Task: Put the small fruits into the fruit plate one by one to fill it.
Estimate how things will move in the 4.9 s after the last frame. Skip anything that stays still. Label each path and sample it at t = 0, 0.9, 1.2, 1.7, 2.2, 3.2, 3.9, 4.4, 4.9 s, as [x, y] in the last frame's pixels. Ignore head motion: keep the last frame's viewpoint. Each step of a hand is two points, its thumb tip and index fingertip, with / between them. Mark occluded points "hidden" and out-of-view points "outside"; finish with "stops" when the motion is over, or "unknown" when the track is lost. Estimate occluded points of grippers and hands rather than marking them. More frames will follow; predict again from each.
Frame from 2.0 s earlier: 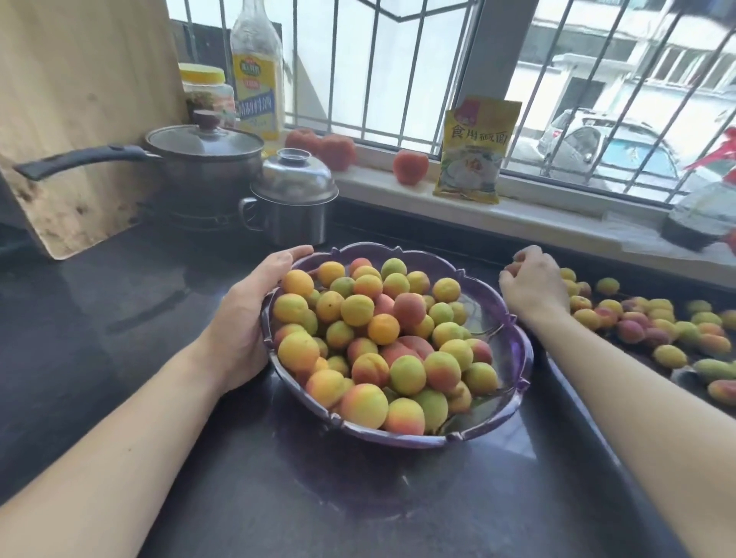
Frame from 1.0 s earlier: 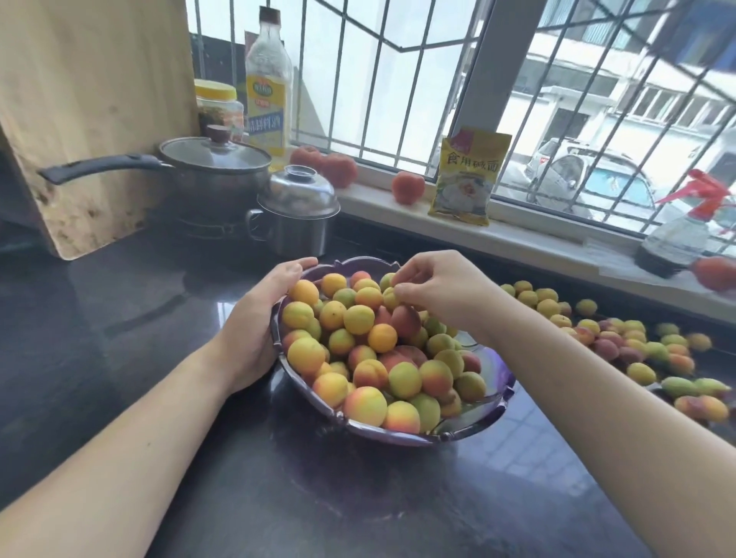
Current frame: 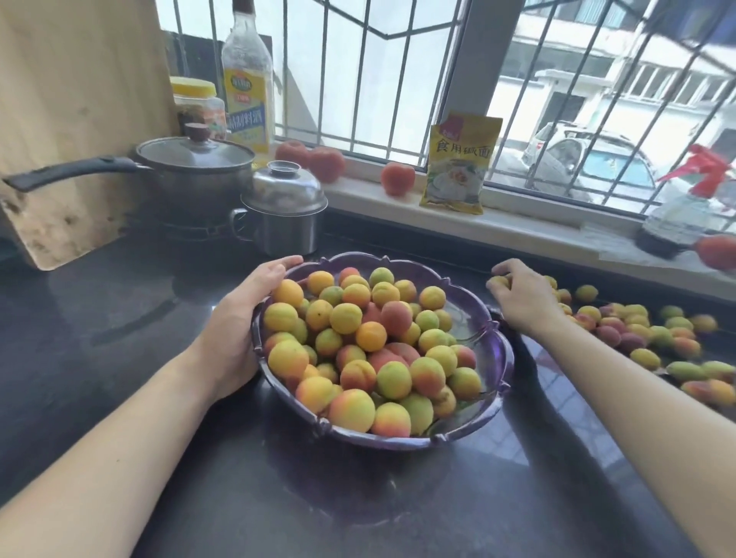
yellow-green apricot: [501, 283] [437, 336] [429, 338] [431, 341] [431, 341] [431, 341] [431, 341] [431, 341] hidden
yellow-orange apricot: hidden [614, 341] [614, 341] [572, 317] [575, 324] [403, 365] [393, 355] stops
small yellow apricot: hidden hidden hidden hidden hidden [620, 332] [558, 312] [500, 314] [437, 348]
left hand: [279, 265]/[305, 262] [227, 300]/[277, 320] [234, 298]/[275, 318] [244, 303]/[279, 315] [242, 305]/[275, 317] [245, 304]/[282, 317] [250, 307]/[278, 319] stops
right hand: [493, 279]/[495, 271] [435, 336]/[423, 317] [429, 335]/[424, 332] [563, 334]/[567, 320] [573, 333]/[571, 314] [412, 354]/[419, 352] [559, 314]/[569, 305] [489, 293]/[480, 295] [435, 351]/[415, 327]

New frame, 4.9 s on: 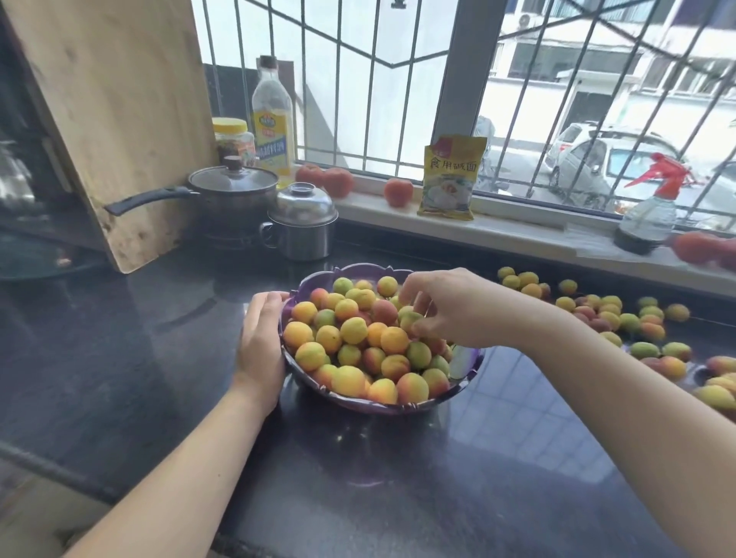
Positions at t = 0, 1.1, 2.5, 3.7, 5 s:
purple scalloped fruit plate: [381, 339] [381, 339] [446, 358] [475, 360] [465, 357]
blushed yellow apricot: hidden [548, 315] [453, 319] [469, 315] [454, 329]
left hand: [276, 293]/[297, 302] [284, 300]/[297, 287] [341, 353]/[343, 341] [378, 360]/[371, 350] [369, 329]/[369, 303]
right hand: [408, 322]/[395, 306] [545, 319]/[544, 314] [444, 316]/[446, 295] [464, 322]/[453, 300] [572, 326]/[586, 317]

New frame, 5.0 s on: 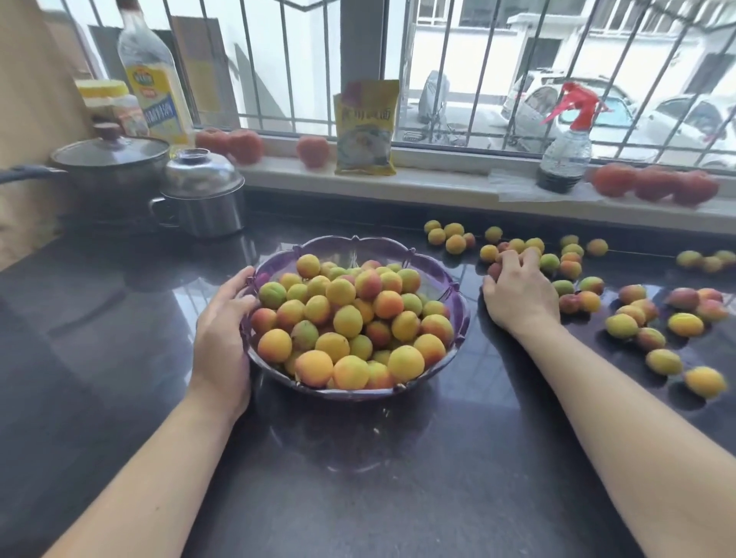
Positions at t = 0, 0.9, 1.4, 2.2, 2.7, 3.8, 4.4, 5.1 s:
purple scalloped fruit plate: [355, 319] [354, 318] [354, 318] [354, 318] [354, 318] [371, 314] [392, 320] [390, 319]
red and green apricot: [497, 272] [379, 330] [376, 350] stops
dark red apricot: [521, 274] [521, 274] [520, 271] [519, 267] [390, 287] [381, 322] stops
red oval apricot: [568, 304] hidden hidden hidden hidden [570, 304] [567, 312] [470, 335]
left hand: [252, 303]/[259, 274] [251, 302]/[258, 272] [252, 302]/[260, 273] [252, 303]/[259, 272] [253, 301]/[260, 273] [287, 265]/[313, 266] [256, 306]/[293, 305] [260, 301]/[296, 296]
right hand: [489, 273]/[504, 262] [366, 331]/[376, 312] [371, 279]/[381, 295] [514, 280]/[521, 271] [380, 298]/[373, 285] [573, 329]/[572, 303] [568, 314]/[576, 311] [478, 325]/[483, 327]

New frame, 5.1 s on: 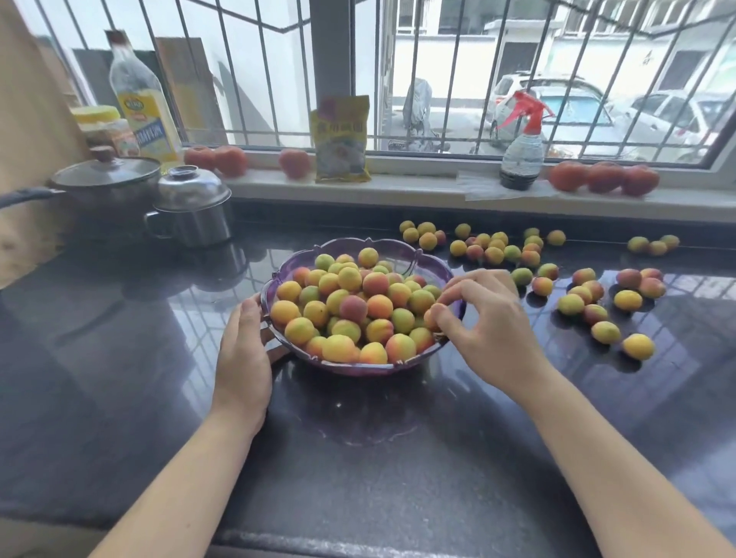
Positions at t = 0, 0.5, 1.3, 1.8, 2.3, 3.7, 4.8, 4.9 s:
green-yellow blushed apricot: [572, 305] [557, 298] [536, 290] [443, 300] [445, 286] [453, 296] hidden hidden
green oval apricot: [521, 276] [521, 276] [521, 276] hidden hidden [519, 276] [432, 299] [433, 296]
left hand: [247, 295]/[279, 291] [255, 298]/[283, 293] [249, 300]/[280, 293] [244, 296]/[282, 292] [238, 296]/[277, 291] [247, 294]/[289, 295] [282, 302]/[321, 298] [280, 293]/[319, 290]
right hand: [435, 305]/[440, 308] [547, 304]/[560, 274] [529, 287]/[534, 268] [419, 311]/[450, 313] [445, 290]/[453, 296] [517, 289]/[522, 264] [432, 299]/[430, 287] [432, 296]/[431, 285]

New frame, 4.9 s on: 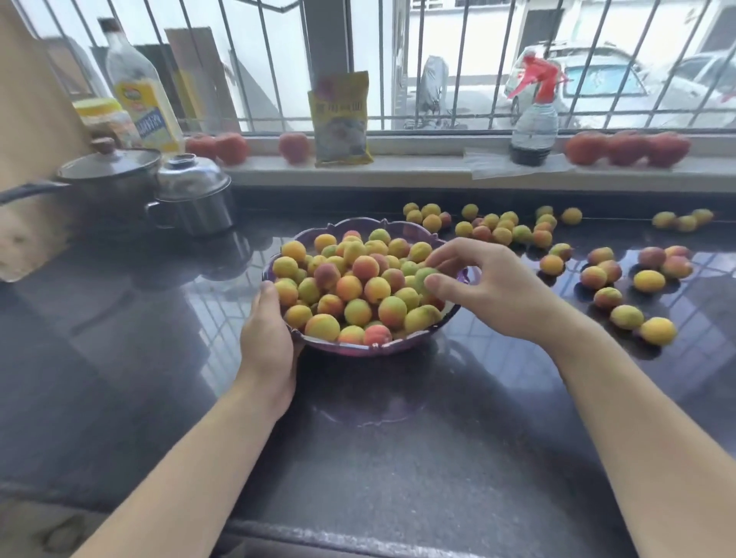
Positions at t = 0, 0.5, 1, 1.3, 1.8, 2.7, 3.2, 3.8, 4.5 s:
green oval apricot: [427, 280] [381, 320] [336, 304] [318, 317] stops
orange-red apricot: [552, 265] [552, 265] [552, 265] [552, 265] [512, 279] [434, 306] [380, 326] stops
green and red oval apricot: [561, 251] [561, 251] [561, 251] [561, 251] [561, 251] [561, 251] [534, 243] [503, 234] [445, 292]
left hand: [269, 279]/[311, 276] [271, 264]/[302, 265] [270, 265]/[301, 263] [270, 264]/[296, 258] [269, 275]/[298, 262] [275, 274]/[295, 267] [276, 276]/[299, 269] stops
right hand: [424, 279]/[424, 267] [375, 327]/[380, 309] [326, 303]/[329, 289] [363, 252]/[358, 258] [535, 271]/[537, 252] [434, 284]/[431, 294] [530, 266]/[535, 240] [495, 230]/[503, 223] [443, 276]/[441, 281]

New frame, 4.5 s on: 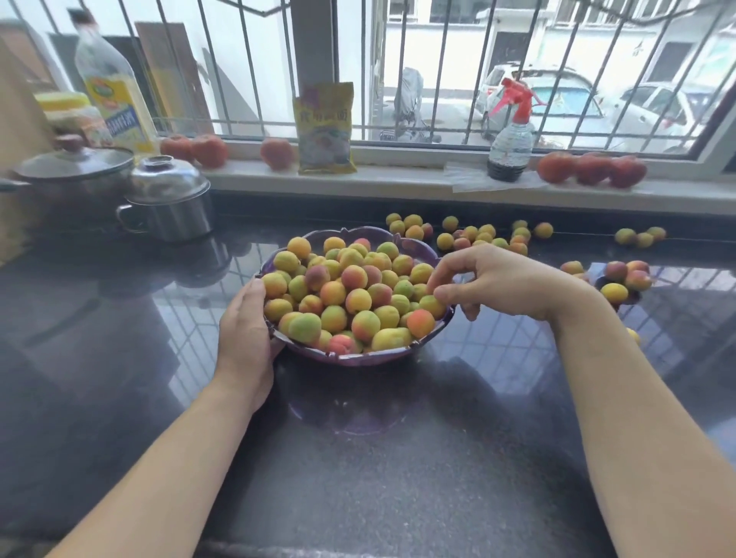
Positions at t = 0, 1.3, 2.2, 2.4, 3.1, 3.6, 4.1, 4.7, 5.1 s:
large yellow apricot: hidden [625, 340] [389, 329] stops
yellow-green oval apricot: [595, 327] [595, 327] [595, 327] [595, 327] [594, 322] [592, 319] [434, 297] [432, 309] [432, 309]
left hand: [261, 281]/[287, 277] [295, 320]/[288, 295] [294, 318]/[280, 293] [295, 320]/[282, 294] [294, 319]/[284, 294] [296, 319]/[283, 294] [294, 317]/[280, 294] [295, 319]/[281, 294] [296, 320]/[286, 297]
right hand: [431, 288]/[429, 293] [621, 336]/[636, 322] [387, 321]/[392, 322] [407, 314]/[404, 299] [594, 312]/[615, 306] [580, 316]/[589, 308] [434, 289]/[433, 272] [540, 268]/[541, 266] [570, 303]/[587, 309]

